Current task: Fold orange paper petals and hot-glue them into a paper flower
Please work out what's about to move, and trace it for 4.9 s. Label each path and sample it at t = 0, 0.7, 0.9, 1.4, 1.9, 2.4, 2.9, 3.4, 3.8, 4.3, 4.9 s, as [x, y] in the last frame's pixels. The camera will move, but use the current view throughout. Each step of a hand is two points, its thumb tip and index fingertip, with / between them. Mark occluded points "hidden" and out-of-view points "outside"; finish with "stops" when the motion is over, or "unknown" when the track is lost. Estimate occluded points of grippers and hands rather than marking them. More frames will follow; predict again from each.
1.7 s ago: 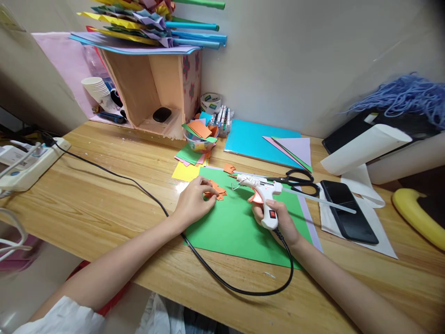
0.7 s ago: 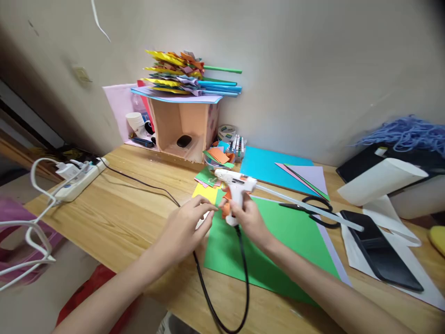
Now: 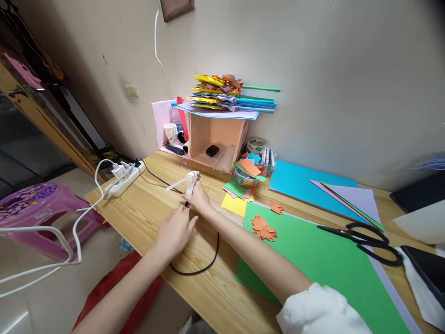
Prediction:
orange paper flower: [264, 228] [270, 228] [271, 226] [285, 234] [281, 234] [284, 234] [295, 235] [298, 237] [296, 236] [297, 239] [298, 242]
folded orange paper petal: [277, 208] [277, 208] [282, 206] [298, 228] [286, 236] [286, 235] [295, 234] [298, 235] [297, 233] [299, 238] [298, 244]
left hand: [194, 217]/[193, 217] [266, 230]/[256, 214] [268, 228]/[257, 218] [286, 244]/[279, 226] [272, 229]/[268, 221] [278, 228]/[273, 216] [285, 229]/[280, 231] [287, 232]/[280, 234] [285, 231]/[279, 233] [288, 233]/[282, 234] [291, 235]/[278, 220]
right hand: [182, 196]/[191, 186] [282, 205]/[284, 201] [275, 209]/[279, 203] [299, 229]/[299, 227] [293, 239]/[290, 241] [293, 242]/[286, 241] [304, 242]/[295, 241] [304, 241]/[295, 237] [304, 239]/[294, 233] [305, 232]/[296, 221] [297, 232]/[298, 239]

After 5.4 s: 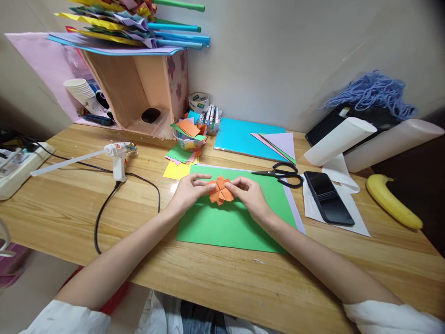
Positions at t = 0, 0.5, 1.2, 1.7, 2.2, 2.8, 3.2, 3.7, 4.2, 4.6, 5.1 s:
orange paper flower: [220, 191] [219, 192] [217, 194] [217, 194] [216, 195] [217, 194] [215, 186] [218, 187] [221, 181] [223, 189] [221, 191]
left hand: [218, 186]/[211, 178] [218, 187]/[208, 179] [217, 187]/[208, 179] [218, 187]/[208, 178] [220, 189]/[212, 180] [219, 190]/[213, 181] [219, 184]/[216, 183] [218, 183]/[210, 189] [217, 182]/[216, 179] [219, 183]/[222, 189] [220, 186]/[217, 195]
right hand: [225, 184]/[229, 189] [224, 187]/[229, 191] [222, 190]/[228, 195] [223, 190]/[224, 194] [221, 193]/[226, 191] [223, 192]/[229, 186] [220, 194]/[222, 187] [222, 191]/[226, 194] [228, 188]/[229, 187] [237, 190]/[231, 192] [235, 193]/[227, 196]

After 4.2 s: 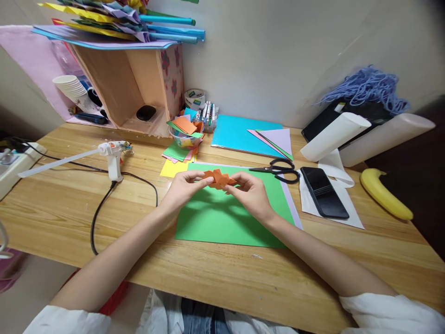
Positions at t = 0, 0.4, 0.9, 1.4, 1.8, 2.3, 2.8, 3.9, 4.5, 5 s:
orange paper flower: [219, 179] [221, 187] [219, 188] [218, 190] [220, 179] [216, 185] [217, 185] [216, 186] [223, 199] [227, 200]
left hand: [215, 180]/[214, 177] [217, 180]/[220, 187] [218, 184]/[215, 193] [215, 183]/[211, 191] [209, 169]/[215, 172] [216, 184]/[213, 184] [216, 182]/[213, 183] [215, 182]/[213, 176] [224, 190]/[220, 191] [229, 191]/[224, 192]
right hand: [226, 186]/[227, 184] [234, 187]/[229, 190] [233, 190]/[224, 193] [232, 190]/[223, 194] [228, 180]/[226, 180] [223, 182]/[222, 185] [219, 193]/[218, 188] [220, 181]/[223, 178] [236, 189]/[236, 193] [238, 196]/[236, 199]

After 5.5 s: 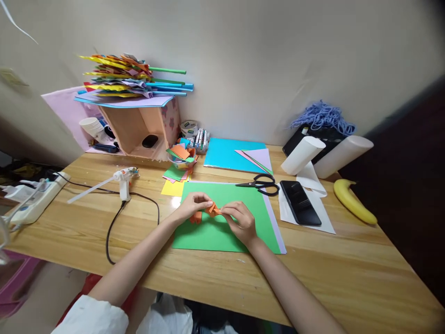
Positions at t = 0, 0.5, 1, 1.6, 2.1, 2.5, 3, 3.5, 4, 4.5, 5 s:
left hand: [214, 204]/[212, 207] [213, 205]/[210, 208] [209, 199]/[207, 204] [210, 200]/[208, 204] [213, 204]/[210, 209] [213, 206]/[211, 210] [214, 209]/[211, 209] [217, 215]/[214, 207] [214, 214]/[214, 204] [218, 211]/[216, 215] [218, 210]/[217, 211]
right hand: [224, 213]/[218, 214] [223, 213]/[218, 214] [224, 216]/[220, 218] [218, 209]/[223, 211] [217, 210]/[223, 213] [216, 210]/[222, 215] [216, 210]/[222, 215] [214, 213]/[219, 213] [225, 215]/[220, 214] [228, 215]/[220, 211] [218, 210]/[220, 214]

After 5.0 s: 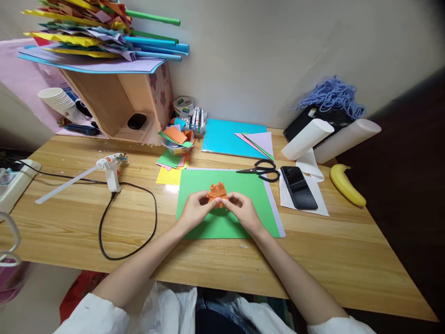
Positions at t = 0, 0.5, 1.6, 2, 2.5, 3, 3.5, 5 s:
orange paper flower: [217, 193] [216, 195] [195, 186] [191, 183] [199, 190] [201, 192] [206, 198] [205, 192]
folded orange paper petal: hidden hidden [194, 205] [207, 203] [215, 189] [212, 197] [212, 205] [212, 193]
left hand: [221, 200]/[219, 201] [220, 200]/[219, 201] [195, 181]/[196, 185] [193, 180]/[192, 180] [202, 185]/[199, 183] [204, 187]/[201, 185] [211, 197]/[208, 192] [206, 187]/[201, 183]
right hand: [222, 201]/[222, 204] [222, 202]/[222, 203] [196, 208]/[200, 195] [204, 204]/[208, 201] [218, 188]/[217, 185] [218, 194]/[216, 195] [214, 199]/[213, 202] [214, 191]/[220, 196]

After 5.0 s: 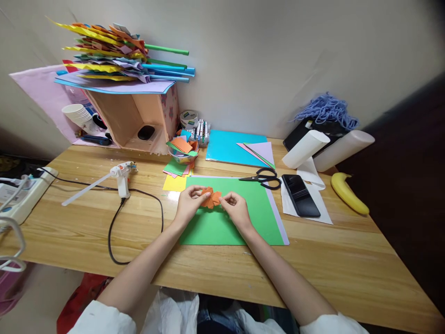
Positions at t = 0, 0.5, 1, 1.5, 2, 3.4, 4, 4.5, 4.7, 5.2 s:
left hand: [211, 193]/[206, 190] [212, 195]/[207, 191] [212, 196]/[206, 192] [213, 197]/[206, 192] [213, 198]/[206, 192] [213, 195]/[205, 185] [215, 200]/[206, 183] stops
right hand: [218, 197]/[224, 202] [218, 196]/[222, 202] [216, 199]/[220, 204] [217, 199]/[219, 203] [217, 199]/[219, 202] [215, 201]/[220, 200] [216, 202]/[220, 196] [217, 202]/[220, 196] [216, 203]/[219, 196] [216, 203]/[215, 198]

